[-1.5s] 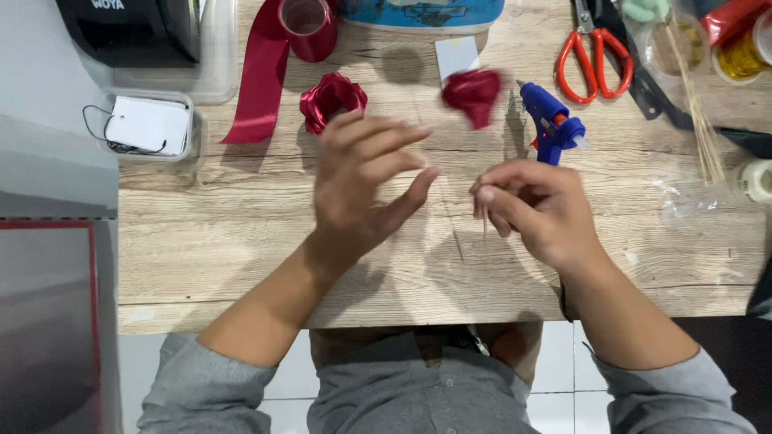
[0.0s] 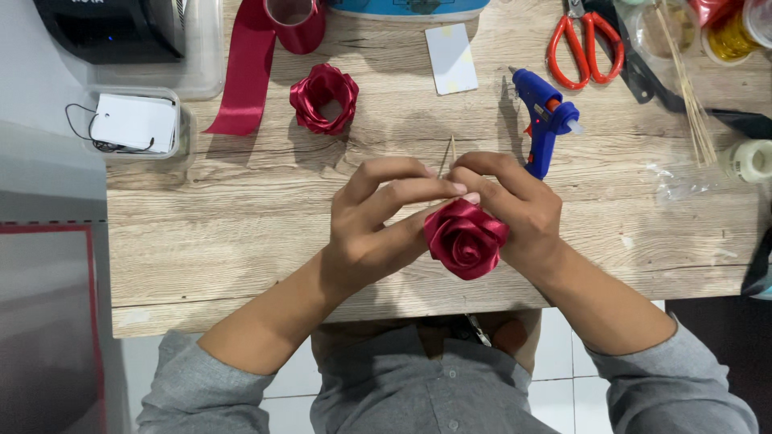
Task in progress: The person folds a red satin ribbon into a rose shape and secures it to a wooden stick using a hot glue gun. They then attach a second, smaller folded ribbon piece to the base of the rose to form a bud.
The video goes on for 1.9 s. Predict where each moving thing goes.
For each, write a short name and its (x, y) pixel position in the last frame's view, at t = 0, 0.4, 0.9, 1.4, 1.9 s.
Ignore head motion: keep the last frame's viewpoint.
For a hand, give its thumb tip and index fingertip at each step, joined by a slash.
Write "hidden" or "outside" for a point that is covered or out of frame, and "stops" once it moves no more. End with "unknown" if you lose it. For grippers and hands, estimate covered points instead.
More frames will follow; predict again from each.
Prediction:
red satin ribbon rose on a wooden stick: (464, 239) (467, 251) (468, 224) (436, 145) (432, 94)
left hand: (465, 216)/(460, 206) (436, 178)/(443, 161) (448, 190)/(448, 171) (424, 154)/(423, 150) (413, 135)/(411, 128)
right hand: (458, 196)/(451, 179) (463, 160)/(458, 155) (464, 155)/(449, 147) (493, 160)/(468, 164) (451, 185)/(445, 190)

